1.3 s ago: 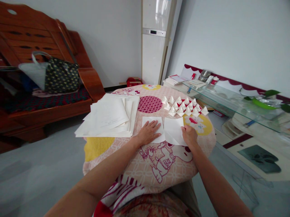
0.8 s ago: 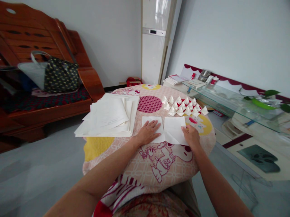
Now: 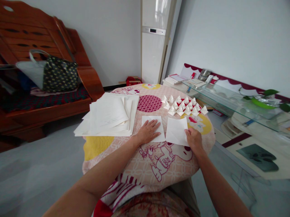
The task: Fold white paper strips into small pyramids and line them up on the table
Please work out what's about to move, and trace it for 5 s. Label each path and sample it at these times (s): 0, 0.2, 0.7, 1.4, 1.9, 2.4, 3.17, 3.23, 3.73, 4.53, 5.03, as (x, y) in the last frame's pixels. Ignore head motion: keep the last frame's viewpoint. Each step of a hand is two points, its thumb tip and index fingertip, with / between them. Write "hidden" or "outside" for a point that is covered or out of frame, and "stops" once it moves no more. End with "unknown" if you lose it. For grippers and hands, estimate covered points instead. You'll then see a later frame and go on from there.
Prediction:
white paper sheet: (177, 131) (179, 132) (178, 120) (174, 111) (170, 113) (161, 114) (163, 131) (163, 131) (161, 128) (160, 130) (160, 130)
white paper sheet: (154, 128) (154, 128) (152, 129) (147, 115) (146, 107) stops
right hand: (186, 130)/(185, 133) (188, 130)/(188, 134) (185, 116)/(184, 118) (182, 111)/(181, 113) (178, 113)/(178, 114) (171, 117)/(171, 116) (169, 128)/(167, 128) (169, 129)/(166, 130) (168, 135)/(166, 134) (168, 130)/(168, 122) (168, 131)/(166, 131)

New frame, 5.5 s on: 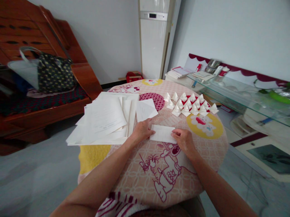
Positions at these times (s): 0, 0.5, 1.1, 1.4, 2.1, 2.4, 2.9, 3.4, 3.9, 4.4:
left hand: (153, 132)/(152, 120) (154, 132)/(161, 125) (161, 139)/(167, 132) (161, 140)/(167, 134) (161, 140)/(167, 132) (162, 140)/(168, 131) (152, 140)/(165, 133) (153, 133)/(162, 131) (153, 126)/(161, 127) (158, 131)/(163, 131)
right hand: (173, 134)/(171, 133) (172, 134)/(170, 132) (173, 133)/(170, 131) (166, 140)/(164, 141) (179, 144)/(179, 145) (169, 139)/(170, 140) (168, 139)/(168, 141) (164, 141)/(162, 141) (163, 139)/(162, 141) (170, 136)/(168, 137)

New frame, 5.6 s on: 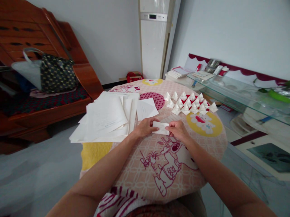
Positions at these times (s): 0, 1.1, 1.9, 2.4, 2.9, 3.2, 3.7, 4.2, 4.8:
left hand: (158, 129)/(159, 124) (154, 128)/(156, 120) (154, 127)/(155, 118) (159, 129)/(162, 127) (155, 132)/(163, 127) (155, 132)/(165, 129) (154, 132)/(164, 129) (155, 132)/(164, 129) (150, 132)/(162, 130)
right hand: (166, 128)/(169, 131) (168, 131)/(166, 130) (168, 131)/(166, 128) (168, 131)/(166, 128) (168, 131)/(166, 127) (164, 131)/(166, 127) (170, 132)/(166, 127) (163, 133)/(166, 128) (169, 134)/(166, 128)

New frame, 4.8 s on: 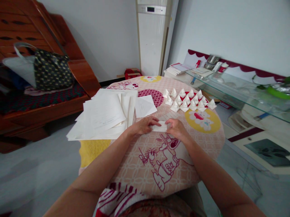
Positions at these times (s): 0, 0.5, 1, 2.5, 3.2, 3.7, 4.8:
white paper sheet: (160, 127) (161, 126) (161, 125) (166, 127) (164, 128) (164, 128) (167, 125)
left hand: (148, 129)/(161, 127) (158, 130)/(162, 120) (156, 128)/(165, 119) (159, 128)/(161, 132) (157, 131)/(158, 136) (156, 130)/(159, 134) (160, 128)/(160, 130)
right hand: (168, 131)/(165, 125) (170, 126)/(166, 124) (169, 126)/(165, 124) (169, 126)/(170, 126) (168, 134)/(167, 135) (168, 135)/(167, 136) (167, 138)/(167, 139)

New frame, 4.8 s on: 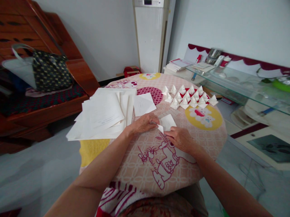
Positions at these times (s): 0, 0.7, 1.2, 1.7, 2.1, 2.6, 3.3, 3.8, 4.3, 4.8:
left hand: (160, 126)/(159, 129) (158, 128)/(159, 131) (158, 126)/(158, 127) (157, 126)/(157, 126) (155, 126)/(156, 126) (155, 126)/(156, 127) (156, 126)/(156, 128) (155, 126)/(156, 127) (155, 126)/(156, 127) (154, 128)/(156, 121)

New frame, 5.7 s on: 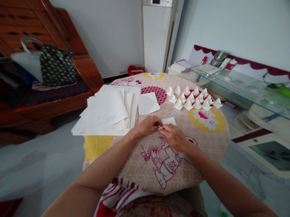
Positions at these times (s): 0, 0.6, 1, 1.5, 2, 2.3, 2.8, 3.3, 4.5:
left hand: (156, 127)/(161, 127) (156, 127)/(161, 127) (156, 126)/(162, 128) (159, 133)/(166, 138) (159, 136)/(165, 140) (160, 137)/(165, 138) (159, 140)/(166, 139) (159, 140)/(166, 139) (162, 140)/(168, 139)
right hand: (165, 134)/(160, 135) (174, 135)/(167, 135) (174, 132)/(169, 133) (172, 127)/(172, 129) (167, 125)/(168, 129) stops

